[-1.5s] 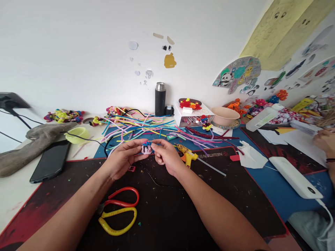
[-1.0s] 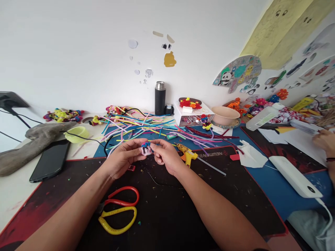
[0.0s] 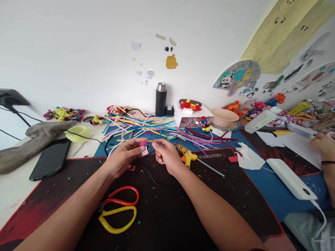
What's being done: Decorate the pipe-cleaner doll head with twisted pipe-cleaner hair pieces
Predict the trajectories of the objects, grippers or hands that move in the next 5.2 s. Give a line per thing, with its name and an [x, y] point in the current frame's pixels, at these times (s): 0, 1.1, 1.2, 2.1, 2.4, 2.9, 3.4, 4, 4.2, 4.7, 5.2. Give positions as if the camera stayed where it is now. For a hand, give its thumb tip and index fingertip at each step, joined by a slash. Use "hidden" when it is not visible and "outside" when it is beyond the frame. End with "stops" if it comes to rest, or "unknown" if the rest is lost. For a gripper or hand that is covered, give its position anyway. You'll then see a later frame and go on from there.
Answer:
pink pipe-cleaner doll head with blue hair: [145, 148] [136, 143] [137, 144] [137, 144] [139, 143] [139, 143] [140, 144] [139, 143] [140, 144] stops
yellow hot glue gun: [188, 155] [186, 157] [186, 158] [180, 156] [171, 156] [166, 157] [169, 155] [167, 157] [167, 158] [166, 155] [166, 154]
left hand: [147, 147]/[147, 140] [139, 144]/[140, 137] [139, 145]/[141, 137] [140, 145]/[142, 138] [145, 148]/[143, 139] stops
right hand: [150, 142]/[153, 144] [181, 157]/[191, 169] [180, 159]/[191, 170] [179, 158]/[177, 162] [171, 156]/[168, 165] [162, 158]/[158, 161] [171, 155]/[161, 161] [166, 154]/[156, 161] [161, 157]/[158, 165] [157, 156]/[160, 169] [158, 155]/[160, 169]

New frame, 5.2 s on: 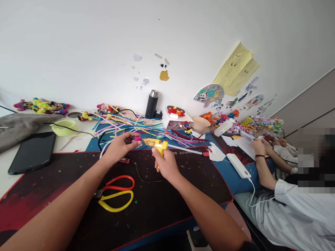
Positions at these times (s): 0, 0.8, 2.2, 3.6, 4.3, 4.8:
pink pipe-cleaner doll head with blue hair: [138, 139] [138, 140] [138, 140] [138, 141] [137, 141] [142, 147]
left hand: [144, 141]/[139, 136] [144, 141]/[139, 136] [144, 141]/[139, 136] [143, 141]/[139, 137] [144, 140]/[140, 137] [147, 147]/[146, 142]
right hand: [152, 148]/[154, 159] [152, 148]/[156, 163] [151, 148]/[156, 162] [151, 148]/[155, 160] [155, 143]/[156, 153] [149, 144]/[152, 148]

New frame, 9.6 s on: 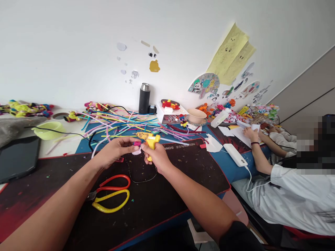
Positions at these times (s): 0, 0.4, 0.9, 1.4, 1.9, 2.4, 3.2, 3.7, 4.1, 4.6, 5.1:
pink pipe-cleaner doll head with blue hair: [137, 148] [137, 148] [136, 146] [128, 136] [128, 134] [132, 136] [133, 135] [133, 135] [132, 136] [128, 133] [130, 136]
yellow hot glue gun: [151, 140] [151, 140] [153, 139] [148, 131] [145, 130] [144, 132] [146, 133] [145, 133] [145, 133] [157, 135] [162, 149]
left hand: [142, 150]/[141, 144] [142, 149]/[141, 144] [141, 148]/[140, 142] [131, 136]/[128, 132] [130, 133]/[127, 130] [132, 136]/[130, 131] [129, 132]/[131, 129] [132, 133]/[131, 130] [132, 133]/[130, 131] [126, 129]/[125, 127] [128, 131]/[128, 129]
right hand: [138, 143]/[144, 148] [139, 143]/[144, 148] [142, 139]/[146, 145] [140, 130]/[142, 137] [138, 131]/[137, 136] [137, 135]/[133, 139] [135, 139]/[132, 139] [134, 139]/[132, 140] [134, 140]/[132, 140] [149, 133]/[147, 140] [155, 150]/[156, 157]

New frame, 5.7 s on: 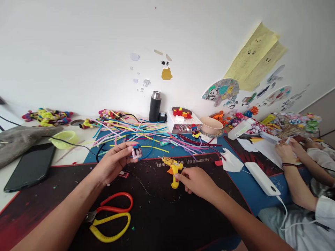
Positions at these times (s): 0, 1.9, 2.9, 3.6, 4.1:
pink pipe-cleaner doll head with blue hair: [136, 152] [145, 154] stops
left hand: [134, 147]/[137, 144] [100, 128]/[93, 128] [148, 157]/[143, 152] [152, 157]/[145, 151] [151, 158]/[143, 150]
right hand: [175, 173]/[181, 185] [144, 161]/[146, 147] [146, 160]/[146, 149] [146, 161]/[146, 149] [145, 161]/[146, 146]

